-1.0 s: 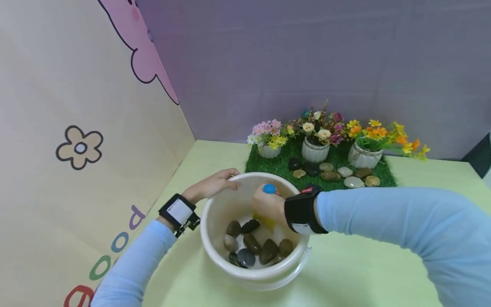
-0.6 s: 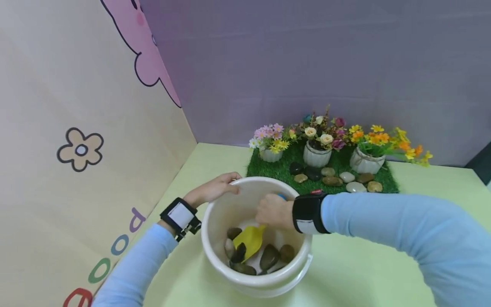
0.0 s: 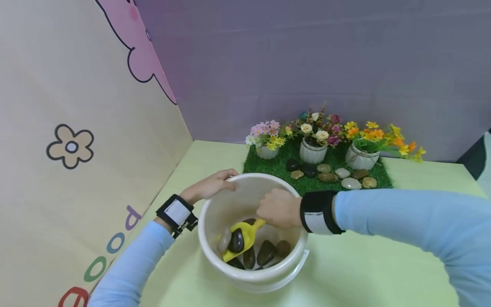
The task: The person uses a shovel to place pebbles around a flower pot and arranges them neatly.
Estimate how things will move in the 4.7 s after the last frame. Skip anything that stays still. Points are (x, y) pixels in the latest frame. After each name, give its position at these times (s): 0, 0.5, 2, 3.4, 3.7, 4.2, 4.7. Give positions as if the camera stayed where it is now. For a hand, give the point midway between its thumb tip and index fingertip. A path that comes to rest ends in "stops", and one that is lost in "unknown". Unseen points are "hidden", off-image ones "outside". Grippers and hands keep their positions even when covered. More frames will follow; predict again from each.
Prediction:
yellow toy shovel: (249, 232) (246, 224) (295, 159) (291, 167) (292, 164) (295, 159) (301, 148)
pale gray pebble: (224, 240) (217, 225) (271, 151) (267, 166) stops
rounded black pebble: (236, 240) (231, 230) (283, 157) (283, 167) (285, 165) (278, 166) (278, 166)
right hand: (270, 218) (271, 217) (316, 163) (309, 165) (308, 161) (310, 154) (322, 145)

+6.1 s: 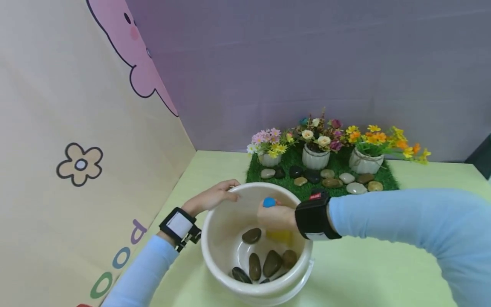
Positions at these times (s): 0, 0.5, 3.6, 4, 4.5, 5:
yellow toy shovel: (271, 232) (282, 241) hidden (251, 246) (249, 232) (252, 224)
long dark gray pebble: (241, 275) (241, 275) hidden (225, 256) (217, 237) (227, 228)
round tan pebble: (289, 258) (289, 258) hidden (238, 256) (232, 241) (246, 232)

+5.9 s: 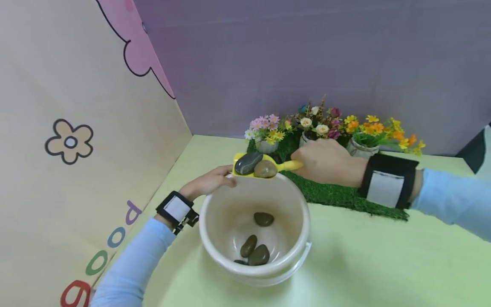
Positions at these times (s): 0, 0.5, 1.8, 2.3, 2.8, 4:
yellow toy shovel: (275, 167) (291, 152) (292, 172) (300, 167) (302, 166) hidden
long dark gray pebble: (248, 163) (272, 145) (272, 167) stops
round tan pebble: (265, 169) (285, 153) (280, 174) (285, 170) stops
right hand: (297, 173) (311, 159) (309, 173) (320, 165) (322, 164) unknown

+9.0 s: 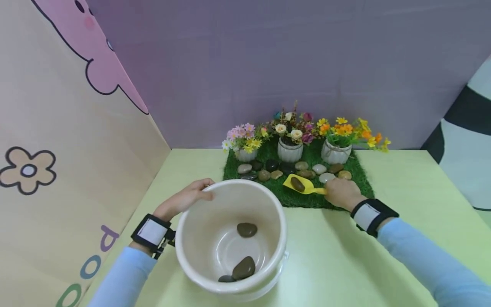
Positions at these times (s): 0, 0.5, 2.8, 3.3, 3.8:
yellow toy shovel: (307, 187) (306, 187) (293, 142) (257, 159) (248, 152)
left hand: (218, 195) (219, 196) (216, 197) (251, 169) (231, 152)
right hand: (330, 195) (325, 191) (322, 165) (288, 180) (257, 191)

